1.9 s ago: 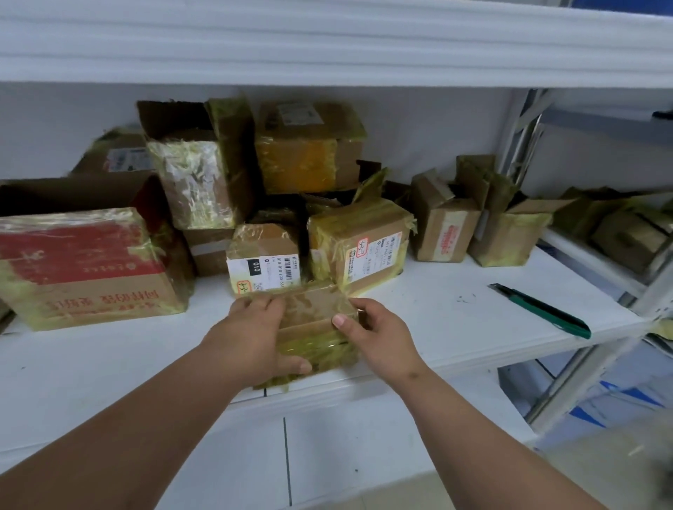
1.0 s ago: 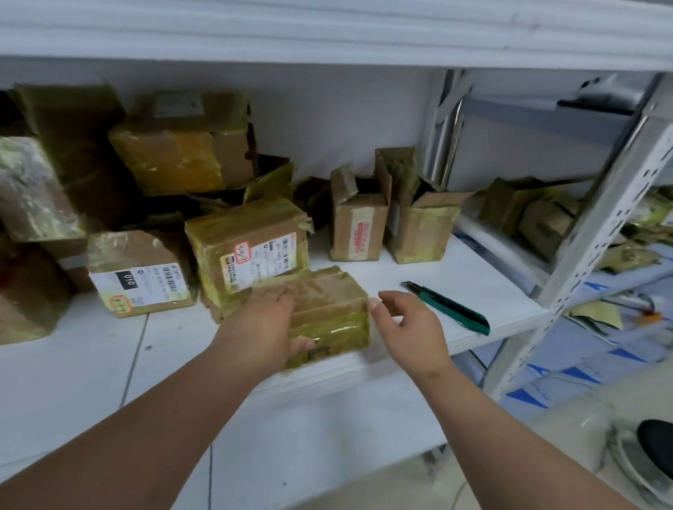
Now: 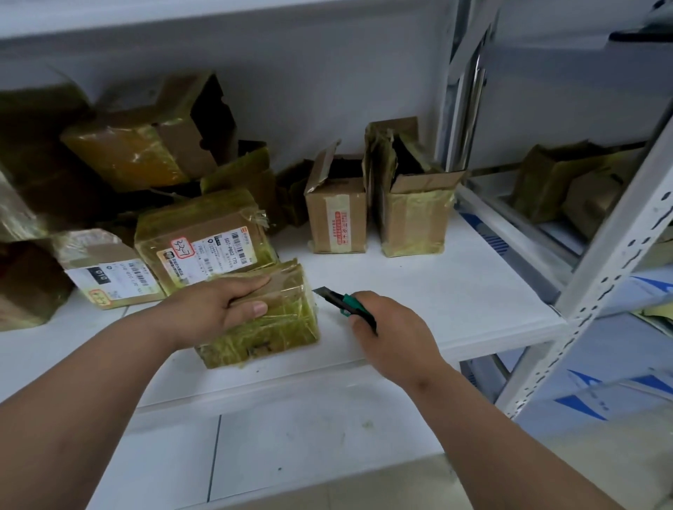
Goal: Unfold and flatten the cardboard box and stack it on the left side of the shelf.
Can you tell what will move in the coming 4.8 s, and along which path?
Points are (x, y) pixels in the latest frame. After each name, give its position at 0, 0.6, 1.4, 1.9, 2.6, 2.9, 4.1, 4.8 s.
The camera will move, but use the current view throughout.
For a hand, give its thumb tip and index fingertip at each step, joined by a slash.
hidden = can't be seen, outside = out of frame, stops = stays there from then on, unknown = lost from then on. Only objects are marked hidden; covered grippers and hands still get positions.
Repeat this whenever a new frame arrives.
small brown cardboard box with yellow tape: (260, 318) (254, 317) (250, 320) (251, 321) (251, 322) (258, 316) (288, 302) (278, 304)
green utility knife: (357, 309) (337, 306) (343, 340) (339, 310) (347, 349) (360, 346) (320, 352) (302, 389)
left hand: (265, 306)/(274, 275) (258, 295)/(269, 272) (249, 298)/(269, 279) (257, 303)/(269, 280) (258, 303)/(276, 280) (270, 291)/(266, 272) (292, 299)/(283, 275) (247, 338)/(268, 295)
right hand: (356, 313)/(348, 303) (337, 306)/(324, 274) (349, 345)/(335, 320) (341, 313)/(326, 284) (355, 354)/(341, 336) (367, 351)/(353, 330) (324, 329)/(325, 331) (293, 353)/(288, 358)

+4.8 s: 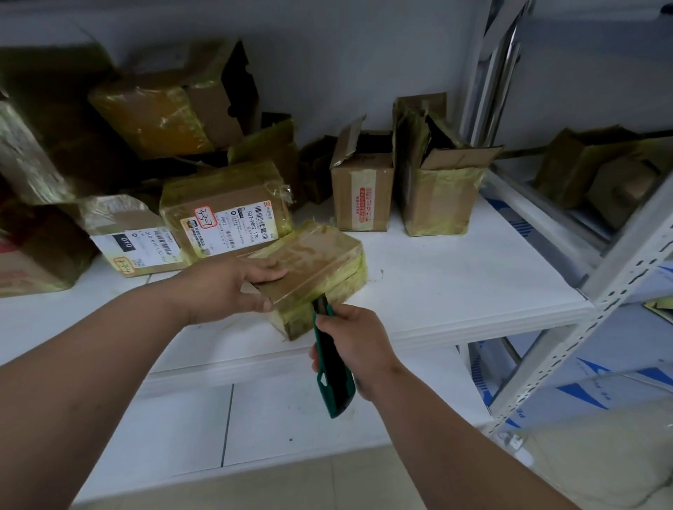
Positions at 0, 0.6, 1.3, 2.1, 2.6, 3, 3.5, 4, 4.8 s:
small brown cardboard box with yellow tape: (307, 276) (322, 276) (334, 273) (334, 272) (337, 274) (350, 277) (316, 278) (318, 284) (321, 286)
green utility knife: (331, 358) (363, 393) (401, 354) (387, 344) (397, 373) (434, 312) (401, 281) (436, 305) (436, 305)
left hand: (276, 307)/(296, 266) (312, 302)/(313, 267) (348, 291)/(339, 263) (350, 286)/(355, 253) (361, 288)/(350, 254) (343, 299)/(350, 256) (300, 311)/(307, 258) (321, 313)/(312, 260) (302, 271)/(286, 282)
right hand: (321, 324)/(316, 328) (342, 350)/(328, 348) (391, 356)/(383, 322) (381, 347)/(374, 317) (395, 380)/(382, 350) (429, 309)/(430, 272) (418, 289)/(406, 273) (359, 314)/(363, 284) (362, 294)/(372, 267)

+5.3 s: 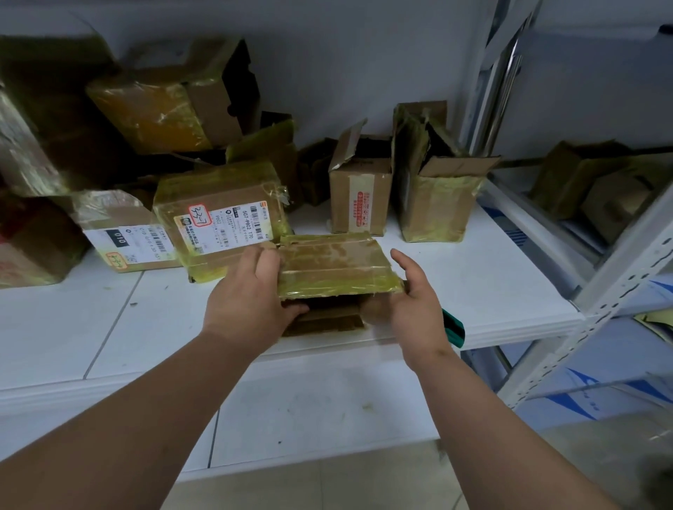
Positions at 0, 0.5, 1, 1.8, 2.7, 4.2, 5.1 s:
small brown cardboard box with yellow tape: (334, 282) (336, 284) (308, 316) (291, 310) (285, 312) outside outside
left hand: (309, 303)/(279, 258) (264, 305)/(291, 272) (279, 314)/(278, 328) (301, 315)/(285, 285) (273, 318)/(260, 289) outside outside
right hand: (389, 288)/(386, 249) (387, 293)/(384, 261) (378, 297)/(367, 308) (302, 314)/(312, 279) (299, 315)/(314, 283) outside outside

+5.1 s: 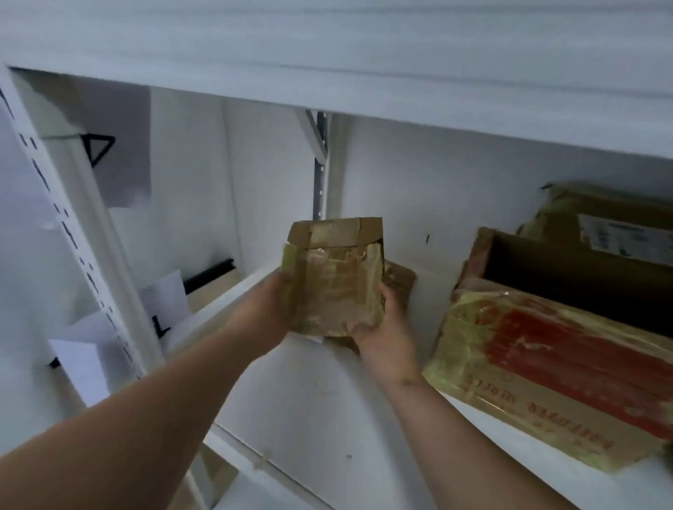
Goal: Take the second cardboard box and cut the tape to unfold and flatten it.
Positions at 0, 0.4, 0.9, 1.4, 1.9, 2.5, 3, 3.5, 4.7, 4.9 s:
small brown cardboard box with yellow tape: (334, 279) (341, 292) (338, 294) (333, 284) (333, 276) stops
red and brown printed cardboard box: (557, 352) (557, 352) (557, 352) (557, 352) (535, 347) (531, 361) (504, 430) (569, 464) (511, 415) (511, 415)
left hand: (292, 312)/(293, 280) (299, 292)/(308, 272) (320, 316)/(316, 293) (359, 297)/(358, 284) (453, 373)/(445, 328) (518, 467)/(470, 349) outside/(479, 412) outside/(581, 489) outside outside
right hand: (352, 319)/(371, 280) (347, 314)/(361, 311) (329, 325)/(342, 314) (382, 349)/(376, 346) (634, 495)/(663, 478) outside outside outside unknown

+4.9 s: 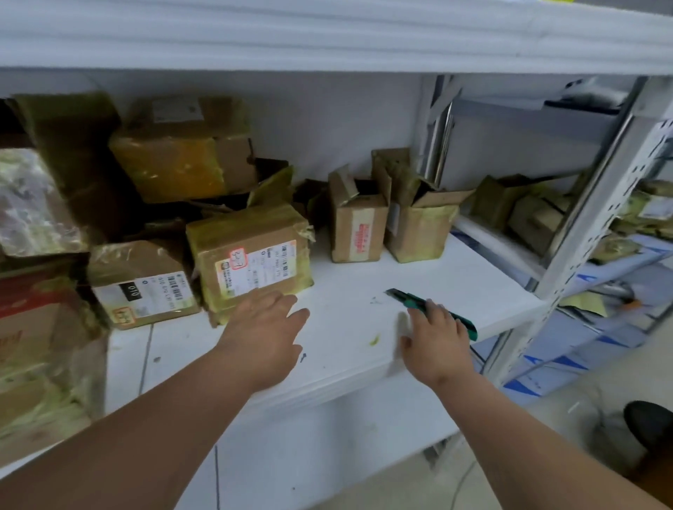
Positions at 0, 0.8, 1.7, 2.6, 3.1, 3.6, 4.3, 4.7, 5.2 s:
green utility knife: (431, 312) (278, 329) (139, 374) (133, 378) (126, 378) (120, 393) (128, 378) (135, 386) (130, 379)
red and brown printed cardboard box: (44, 352) (44, 352) (8, 358) outside stops
left hand: (307, 335)/(311, 298) (186, 348)/(189, 311) outside outside outside outside outside outside outside
right hand: (404, 333)/(412, 305) (296, 350)/(281, 323) (122, 397)/(120, 360) (124, 392)/(114, 365) (116, 395)/(111, 364) (122, 411)/(116, 386) (143, 382)/(119, 370) (154, 394)/(132, 381) (143, 383)/(114, 365)

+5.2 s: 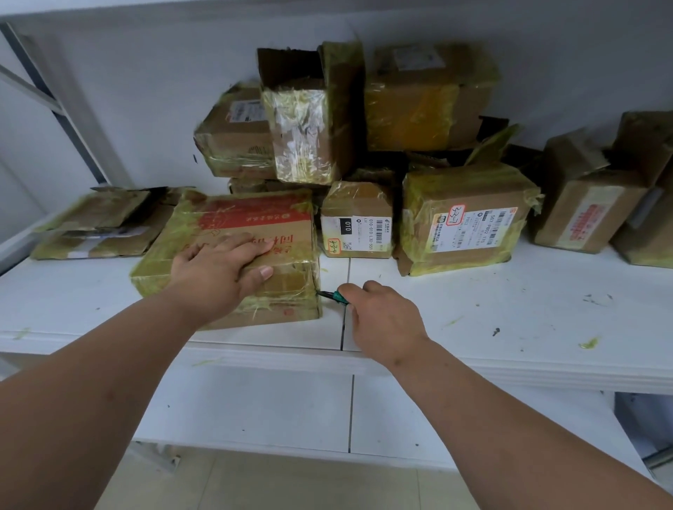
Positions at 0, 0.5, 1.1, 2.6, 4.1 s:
green utility knife: (339, 298) (360, 294) (351, 335) (262, 358) (310, 371)
red and brown printed cardboard box: (233, 259) (236, 254) (253, 263) (232, 265) (210, 266)
left hand: (268, 265)/(270, 240) (273, 259)/(270, 234) (259, 269)/(249, 241) (195, 310)/(224, 254) (270, 293)/(269, 244)
right hand: (357, 304)/(337, 282) (374, 300)/(359, 287) (352, 314)/(343, 307) (260, 334)/(270, 295) (303, 358)/(308, 313)

